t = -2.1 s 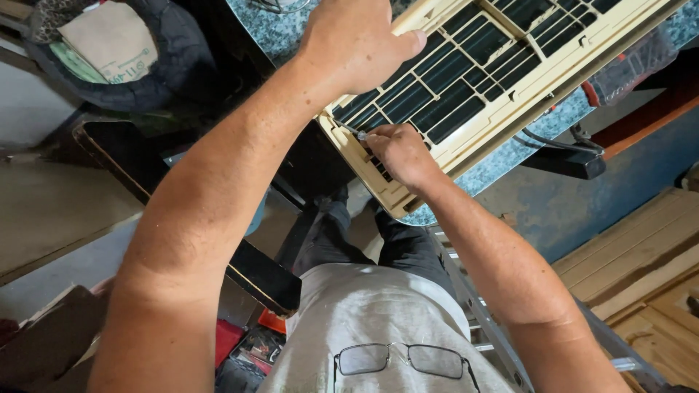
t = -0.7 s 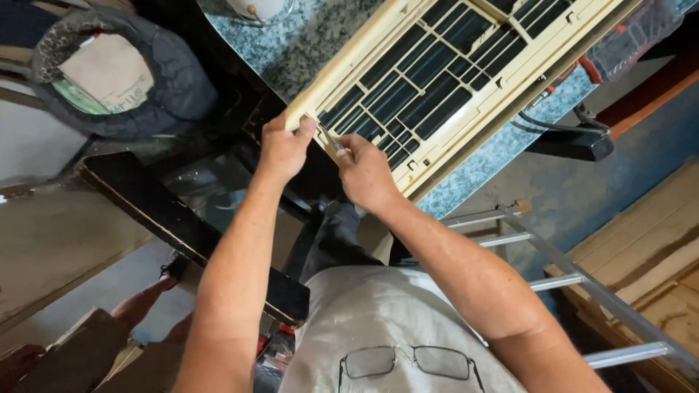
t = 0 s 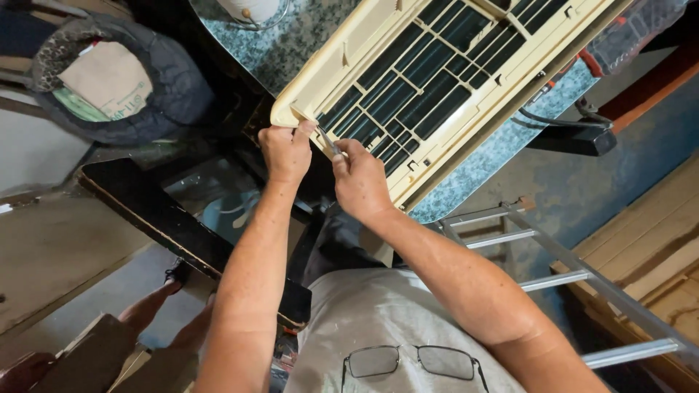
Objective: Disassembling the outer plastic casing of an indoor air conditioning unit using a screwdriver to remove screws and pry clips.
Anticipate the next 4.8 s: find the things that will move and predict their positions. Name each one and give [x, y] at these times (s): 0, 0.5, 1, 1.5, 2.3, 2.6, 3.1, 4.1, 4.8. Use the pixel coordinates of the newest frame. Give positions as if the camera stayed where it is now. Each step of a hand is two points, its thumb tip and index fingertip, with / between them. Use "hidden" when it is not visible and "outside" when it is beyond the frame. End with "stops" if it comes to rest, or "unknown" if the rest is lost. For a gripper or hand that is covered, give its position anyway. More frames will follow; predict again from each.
cream air conditioner body: [497, 55] [496, 46] [496, 55] [497, 54] [491, 75] [480, 77] [477, 82] [479, 67] [476, 68]
cream front cover panel: [360, 38] [362, 35] [366, 38] [366, 29] [386, 42] [376, 47] [380, 48] [341, 27] [360, 36]
slim metal screwdriver: [332, 145] [333, 144] [332, 145] [333, 143] [340, 148] [343, 150] [342, 152] [335, 142] [347, 146]
left hand: [312, 120]/[300, 123] [309, 121]/[302, 120] [314, 116]/[299, 119] [313, 121]/[305, 116] [319, 126]/[314, 119] [315, 127]/[311, 118] [311, 125]/[315, 121] [309, 120]/[303, 108] [299, 142]/[293, 135]
right hand: [339, 155]/[333, 145] [341, 150]/[335, 141] [338, 158]/[334, 143] [341, 156]/[337, 142] [344, 157]/[338, 144] [347, 161]/[338, 149] [345, 162]/[337, 151] [329, 170]/[339, 135] [348, 158]/[335, 147]

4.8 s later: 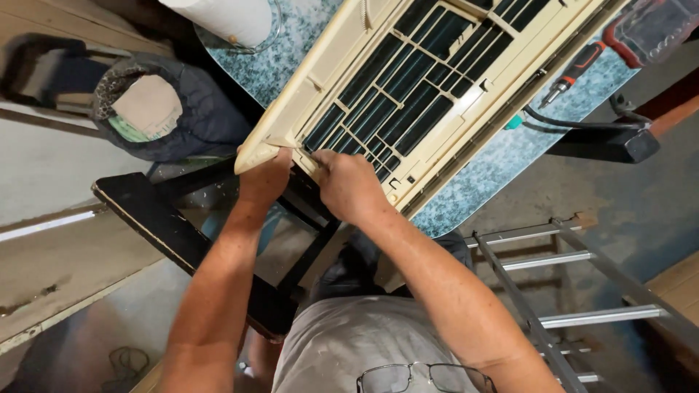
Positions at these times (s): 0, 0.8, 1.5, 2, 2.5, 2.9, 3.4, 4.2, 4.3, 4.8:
cream air conditioner body: [464, 71] [468, 59] [463, 61] [463, 69] [452, 76] [438, 82] [436, 86] [441, 78] [436, 71] [439, 78]
cream front cover panel: [344, 49] [362, 33] [357, 47] [386, 42] [332, 59] [324, 57] [309, 57] [347, 35] [360, 24] [343, 14]
slim metal screwdriver: [317, 159] [317, 164] [314, 163] [320, 174] [304, 168] [304, 173] stops
left hand: [290, 156]/[283, 149] [295, 150]/[291, 142] [295, 145]/[291, 139] [296, 148]/[295, 147] [288, 151]/[290, 140] [279, 146]/[286, 134] [280, 154]/[274, 125] [280, 144]/[279, 131] [279, 142]/[282, 132] [272, 143]/[269, 120]
right hand: [316, 171]/[306, 160] [321, 174]/[314, 163] [319, 171]/[312, 160] [313, 174]/[312, 167] [305, 182]/[307, 162] [304, 189]/[306, 166] [301, 188]/[304, 165] stops

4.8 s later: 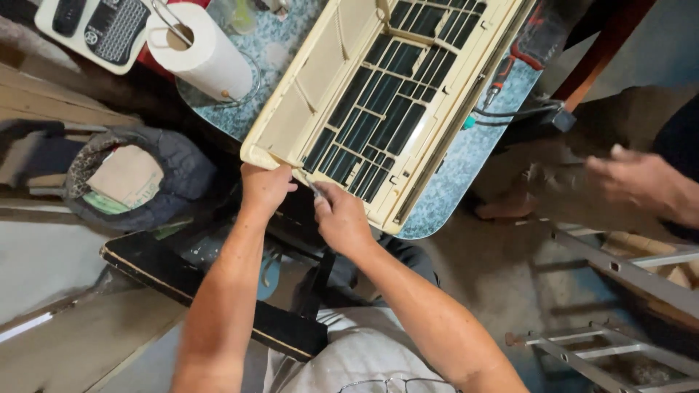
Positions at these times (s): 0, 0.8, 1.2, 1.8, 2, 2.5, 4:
cream air conditioner body: [421, 87] [442, 28] stops
cream front cover panel: [333, 55] [359, 49] [368, 37] [390, 22] [385, 28] [377, 19] [508, 5]
slim metal screwdriver: [317, 191] [400, 8] [402, 7] [410, 11] [403, 16] outside hidden
left hand: [287, 168]/[277, 151] [294, 177]/[290, 175] [296, 185]/[289, 185] [300, 162]/[302, 161] [307, 159]/[307, 157] [305, 170]/[302, 160] [450, 106]/[463, 98]
right hand: [318, 198]/[313, 185] [391, 23]/[401, 27] [386, 28]/[386, 28] [390, 20]/[393, 15] [389, 19]/[389, 13] outside outside

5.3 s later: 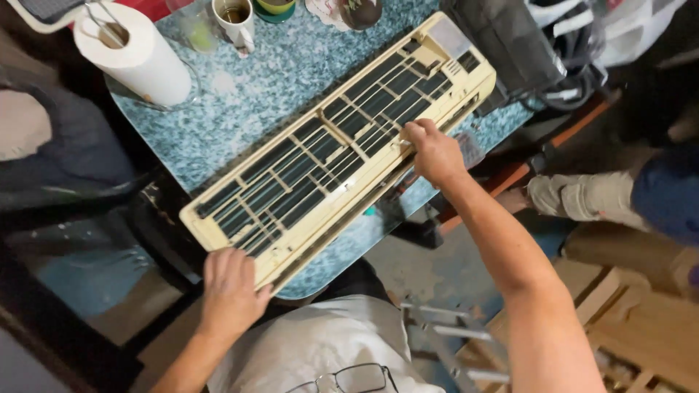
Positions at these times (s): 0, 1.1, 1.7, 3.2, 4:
cream air conditioner body: [339, 158] [330, 158] [353, 145] [357, 139] [338, 161]
slim metal screwdriver: [402, 142] [400, 141] [442, 136] [407, 159] [431, 166]
left hand: [270, 286]/[248, 272] [270, 286]/[249, 271] [237, 283]/[215, 280] [232, 237]/[224, 238] [221, 247]/[214, 244]
right hand: [417, 143]/[404, 128] [414, 137]/[409, 132] [443, 150]/[442, 137] [412, 175]/[407, 171] [431, 176]/[428, 172]

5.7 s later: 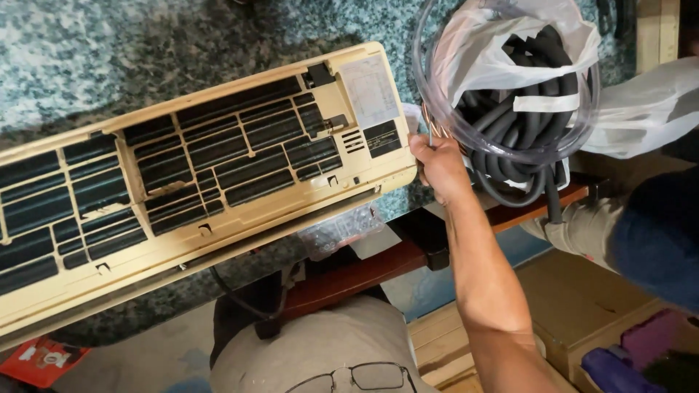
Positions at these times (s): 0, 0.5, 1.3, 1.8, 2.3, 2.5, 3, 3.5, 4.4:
cream air conditioner body: [147, 191] [152, 191] [150, 184] [151, 175] [151, 183] [156, 176] [153, 175] [153, 200] [153, 200]
slim metal screwdriver: [430, 133] [428, 145] [424, 167] [373, 210] [361, 211] [359, 219] [356, 211] [360, 220] [377, 198]
right hand: [414, 135]/[406, 143] [410, 148]/[407, 165] [409, 168]/[398, 173] [373, 216]/[374, 234] [363, 215]/[352, 223] [363, 221]/[347, 230] [339, 211]/[362, 201] [343, 214]/[358, 240] [377, 208]/[374, 216]

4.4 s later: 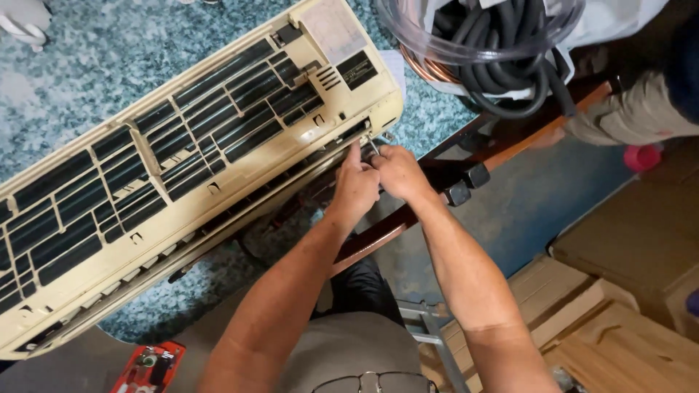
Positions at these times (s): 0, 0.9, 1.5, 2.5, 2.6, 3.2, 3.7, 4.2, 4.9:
slim metal screwdriver: [375, 150] [382, 154] [374, 148] [375, 142] [375, 144] [379, 191] [420, 139] [404, 144] [422, 118]
small cream screw cap: [367, 138] [367, 138] [367, 138] [368, 140] [367, 143] [357, 189] [408, 140] hidden hidden
left hand: [370, 175]/[357, 137] [361, 177]/[360, 142] [368, 175]/[362, 141] [364, 178]/[368, 142] [364, 177]/[368, 150] [357, 194]/[357, 186] [375, 186]/[366, 181] [315, 236]/[312, 231] [287, 247]/[289, 247]
right hand: [376, 158]/[378, 169] [380, 164]/[377, 172] [375, 156]/[374, 171] [370, 146]/[378, 163] [372, 148]/[383, 166] [366, 199]/[376, 186] [410, 145]/[413, 137] [392, 150]/[399, 138] [410, 129]/[414, 121]

